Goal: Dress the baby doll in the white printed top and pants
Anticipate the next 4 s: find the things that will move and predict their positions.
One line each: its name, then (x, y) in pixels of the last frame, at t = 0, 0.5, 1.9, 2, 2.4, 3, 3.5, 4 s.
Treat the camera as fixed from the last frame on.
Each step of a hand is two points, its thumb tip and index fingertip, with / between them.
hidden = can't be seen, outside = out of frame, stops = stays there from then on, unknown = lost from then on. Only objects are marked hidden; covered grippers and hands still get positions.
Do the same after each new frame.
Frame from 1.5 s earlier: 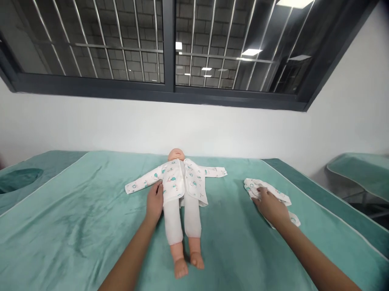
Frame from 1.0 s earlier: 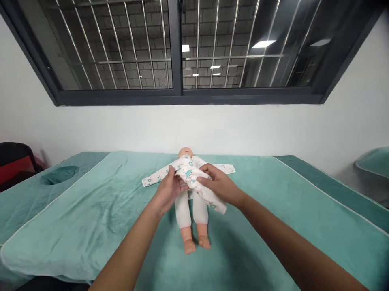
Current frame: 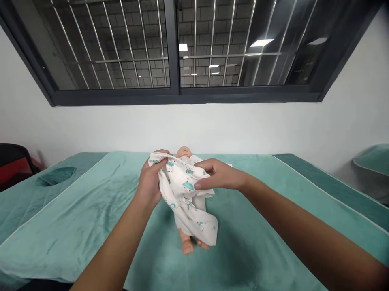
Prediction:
white printed baby pants: (187, 194) (192, 200) (180, 188) (179, 188) (177, 195) (180, 191) (185, 209) (198, 244)
left hand: (172, 158)/(171, 154) (192, 162)/(190, 157) (181, 160)/(183, 161) (173, 157)/(179, 158) (186, 165)/(188, 162) (180, 163)/(184, 159) (190, 204)/(196, 191) (203, 234)/(209, 223)
right hand: (194, 182)/(196, 179) (191, 135)/(190, 148) (188, 157)/(179, 159) (188, 161)/(181, 164) (185, 173)/(177, 170) (192, 170)/(180, 167) (200, 185)/(185, 179) (206, 233)/(204, 233)

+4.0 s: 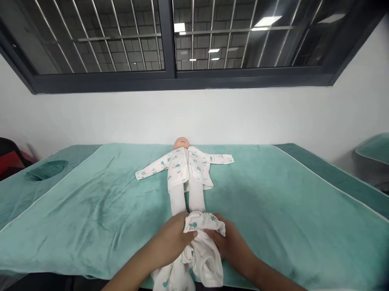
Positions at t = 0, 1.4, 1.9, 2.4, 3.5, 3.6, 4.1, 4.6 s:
white printed baby pants: (196, 249) (195, 223) (194, 214) (183, 197) (186, 216) (189, 220) (194, 223) (188, 216)
baby doll: (185, 182) (188, 173) (189, 174) (180, 176) stops
left hand: (201, 232)/(207, 219) (199, 200)/(199, 193) (199, 195)/(199, 184) (173, 174)/(170, 175) (179, 193)/(185, 199) (182, 199)/(184, 199) (183, 207)/(187, 208) (171, 198)/(179, 195)
right hand: (205, 229)/(203, 229) (208, 185)/(202, 185) (206, 176)/(204, 174) (209, 180)/(209, 179) (181, 186)/(179, 186) (178, 187)/(177, 188) (176, 200)/(175, 199) (174, 201)/(168, 198)

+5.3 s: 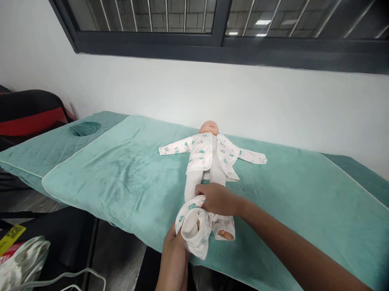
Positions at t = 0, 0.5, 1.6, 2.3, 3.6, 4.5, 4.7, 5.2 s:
white printed baby pants: (202, 225) (202, 215) (206, 210) (205, 208) (207, 191) (204, 189) stops
baby doll: (207, 168) (207, 168) (207, 168) (207, 168) (207, 168) (213, 145) stops
left hand: (193, 220)/(193, 212) (188, 175)/(183, 182) unknown
right hand: (199, 205)/(202, 202) (200, 208)/(202, 196) (256, 173)/(260, 173) (221, 177)/(224, 183) (229, 163)/(228, 161) (225, 159)/(229, 156) (226, 158)/(230, 156) (228, 153)/(224, 150)

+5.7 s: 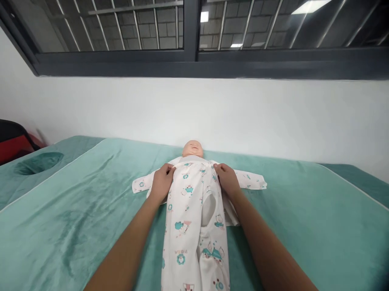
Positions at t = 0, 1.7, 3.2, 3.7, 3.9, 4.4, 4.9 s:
left hand: (175, 168)/(176, 172) (177, 175)/(177, 178) (168, 172)/(169, 167) (175, 172)/(173, 171) (177, 175)/(173, 180) (179, 176)/(174, 181) (169, 172)/(166, 180)
right hand: (214, 165)/(215, 173) (213, 183)/(207, 181) (205, 162)/(205, 162) (213, 175)/(210, 172) (213, 174)/(210, 172) (208, 162)/(208, 163) (205, 164)/(203, 162)

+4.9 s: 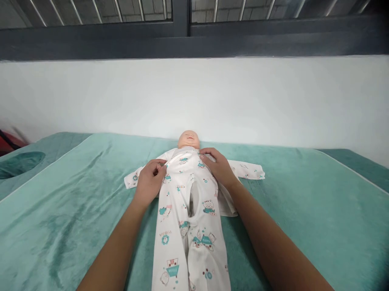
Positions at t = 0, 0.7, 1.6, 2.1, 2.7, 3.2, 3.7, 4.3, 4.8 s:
white printed baby pants: (189, 215) (188, 223) (185, 233) (176, 267) (185, 235) (186, 238) (178, 233) (182, 238) (179, 247)
left hand: (164, 167)/(162, 176) (163, 167)/(164, 174) (161, 206)/(166, 202) (150, 203)/(154, 191) (153, 200)/(157, 194) (154, 199)/(157, 193) (154, 199)/(157, 194) (155, 199)/(156, 195) (157, 200)/(160, 192)
right hand: (203, 156)/(201, 154) outside outside (163, 199)/(162, 199) (167, 158)/(169, 153) (169, 151)/(172, 151) (164, 240)/(184, 243) outside outside

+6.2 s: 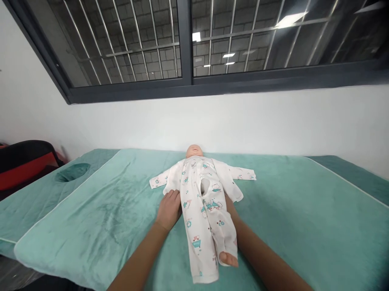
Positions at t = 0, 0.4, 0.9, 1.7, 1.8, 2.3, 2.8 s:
white printed baby top: (204, 173) (204, 173) (200, 177) (198, 176) (198, 176) (194, 177) (191, 177)
left hand: (179, 203)/(183, 200) (164, 214)/(172, 216) (164, 192)/(162, 196) (161, 192)/(161, 188) (162, 192)/(164, 190) stops
right hand: (211, 192)/(205, 188) (229, 221)/(215, 219) (231, 188)/(238, 191) (215, 193)/(210, 191) (215, 195)/(209, 196) (191, 167)/(189, 165) (181, 165)/(184, 161)

